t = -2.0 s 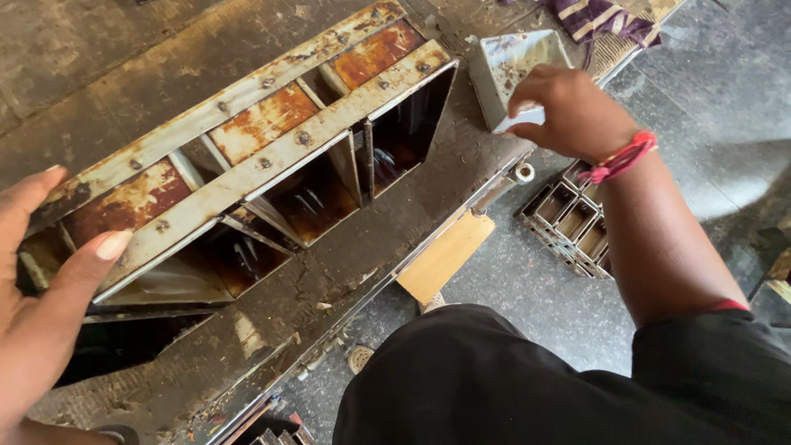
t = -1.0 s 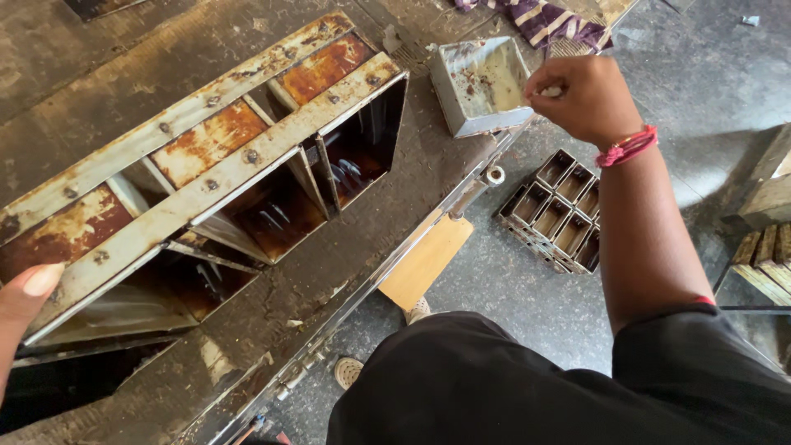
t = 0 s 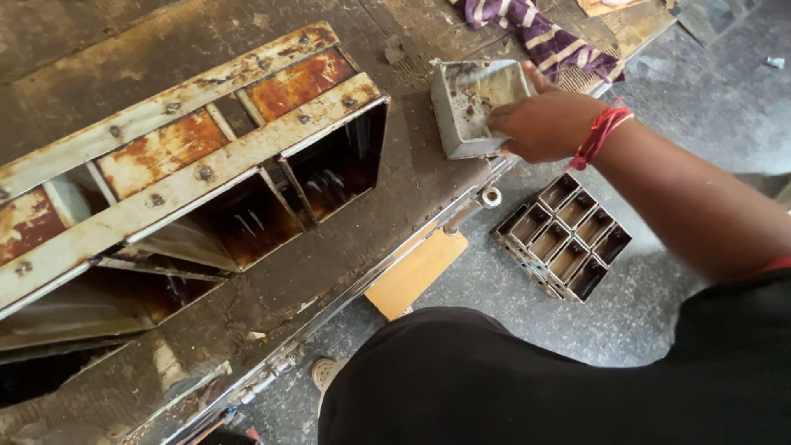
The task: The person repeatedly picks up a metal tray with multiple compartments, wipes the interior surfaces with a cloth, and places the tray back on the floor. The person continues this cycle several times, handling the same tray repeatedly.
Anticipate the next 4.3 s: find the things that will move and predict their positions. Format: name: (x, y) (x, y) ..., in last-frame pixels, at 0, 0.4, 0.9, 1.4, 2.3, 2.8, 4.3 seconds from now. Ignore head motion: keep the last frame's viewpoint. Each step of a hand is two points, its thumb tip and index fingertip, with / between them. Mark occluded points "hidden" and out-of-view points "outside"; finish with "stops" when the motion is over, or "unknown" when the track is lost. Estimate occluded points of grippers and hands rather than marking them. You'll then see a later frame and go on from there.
rusty four-compartment metal loaf tray: (165, 206) (170, 202) (162, 207) (153, 202) (160, 196) (136, 191) (115, 189)
small pale lump of grease: hidden hidden hidden hidden hidden (252, 184) (221, 138)
right hand: (506, 145)/(487, 129) (512, 136)/(507, 135) (467, 158)/(456, 139) (330, 139)/(296, 84) (309, 130)/(290, 109) (286, 193)/(249, 153) (239, 163)/(216, 144)

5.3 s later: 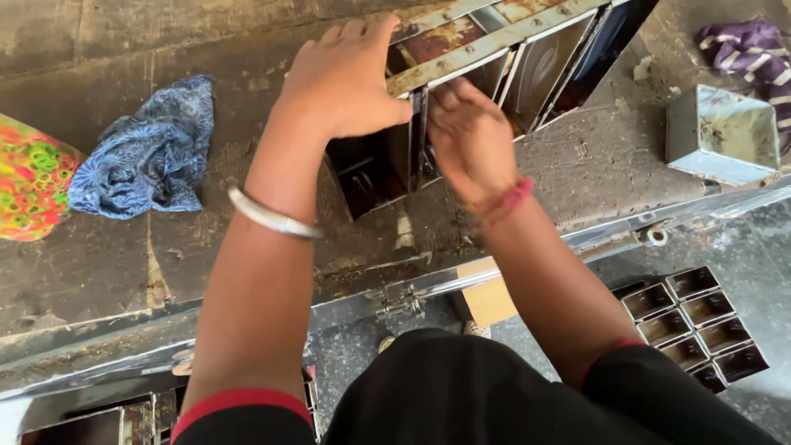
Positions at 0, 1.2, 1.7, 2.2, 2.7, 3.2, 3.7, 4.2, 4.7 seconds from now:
rusty four-compartment metal loaf tray: (476, 80) (485, 87) (477, 101) (467, 100) (414, 100) (415, 100) (441, 84) (435, 89) (413, 102)
small square metal grease tin: (724, 133) (724, 133) (724, 133) (724, 133) (752, 152) (738, 119) stops
small pale lump of grease: hidden (350, 151) hidden hidden hidden (756, 142) (756, 142) (756, 142) hidden
left hand: (398, 112)/(385, 15) (416, 105)/outside (414, 127)/outside (386, 130)/(394, 5) (345, 131)/(357, 44) (376, 130)/(390, 51) (359, 80)/(386, 0) (358, 83)/(376, 14) (355, 114)/(368, 80)
right hand: (446, 114)/(436, 93) (378, 168)/(362, 154) (551, 275)/(570, 285) (678, 182)/(715, 173) (666, 188)/(731, 154) (700, 195)/(739, 161) (640, 226)/(651, 229) (715, 200)/(698, 233) (752, 77)/outside

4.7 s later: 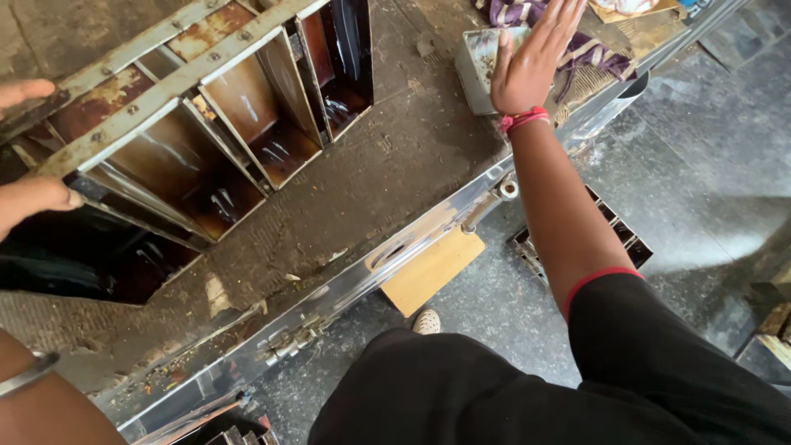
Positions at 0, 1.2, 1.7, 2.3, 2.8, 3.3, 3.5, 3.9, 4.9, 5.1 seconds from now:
rusty four-compartment metal loaf tray: (185, 142) (213, 147) (284, 237) (420, 259) (592, 245) (645, 240) (666, 221) (596, 243) (575, 254) (575, 254)
left hand: (104, 181)/(114, 134) (255, 129)/(138, 33) (324, 262)/(324, 234) (458, 325)/(441, 289) (612, 243)/(576, 229) (670, 230)/(624, 237) (688, 215)/(643, 226) (637, 232)/(600, 232) (573, 296)/(530, 296) (528, 386)/(495, 397)
right hand: (501, 29)/outside (581, 312)/(507, 285) (616, 360)/(549, 344) outside outside/(781, 431) outside outside outside (601, 217)/(595, 243) (530, 262)/(534, 286)

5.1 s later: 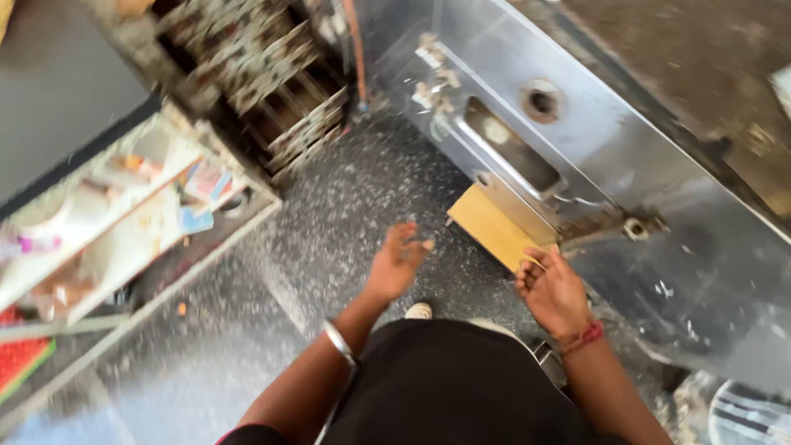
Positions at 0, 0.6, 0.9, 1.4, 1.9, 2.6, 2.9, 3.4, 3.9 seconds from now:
rusty four-compartment metal loaf tray: (290, 109) (290, 109) (290, 109) (290, 109) (290, 109) (312, 139) (288, 82) outside outside
left hand: (429, 245)/(413, 225) (362, 164)/(339, 159) (347, 126)/(328, 126) (311, 118)/(297, 115) (300, 99)/(305, 96) (310, 93)/(306, 97) (276, 46)/(280, 37) outside outside
right hand: (556, 241)/(529, 250) (446, 100)/(434, 114) (406, 50)/(398, 65) (381, 82)/(374, 93) (381, 130)/(377, 144) (425, 106)/(414, 120) (489, 123)/(468, 135) (572, 176)/(541, 174) (595, 282)/(573, 262)

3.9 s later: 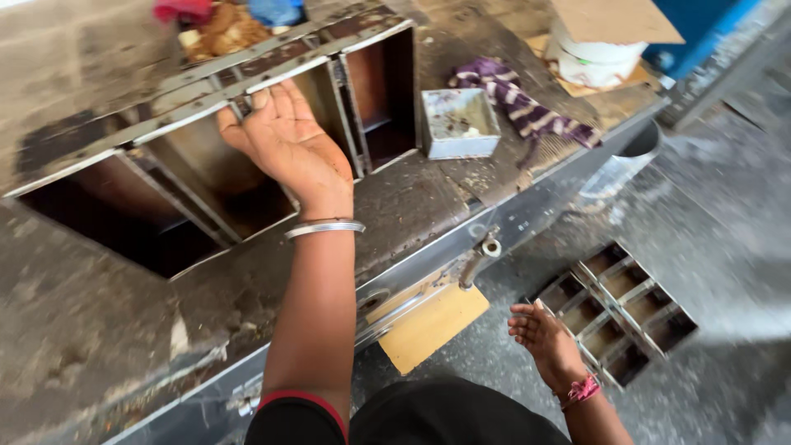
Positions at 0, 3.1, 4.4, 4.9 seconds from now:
rusty four-compartment metal loaf tray: (241, 148) (285, 151) hidden (284, 158)
small pale lump of grease: (471, 132) (251, 293) hidden hidden
left hand: (264, 113)/(223, 92) (184, 149)/(163, 141) unknown
right hand: (539, 304)/(514, 312) (293, 255)/(264, 272) (240, 287)/(266, 272) (214, 258)/(224, 229)

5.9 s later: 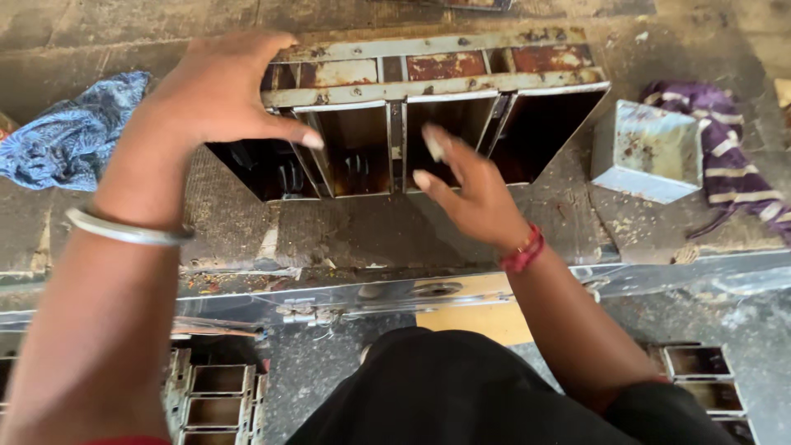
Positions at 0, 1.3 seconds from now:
rusty four-compartment metal loaf tray: (402, 117) (391, 131)
right hand: (421, 179)/(431, 133) (461, 195)/(480, 177)

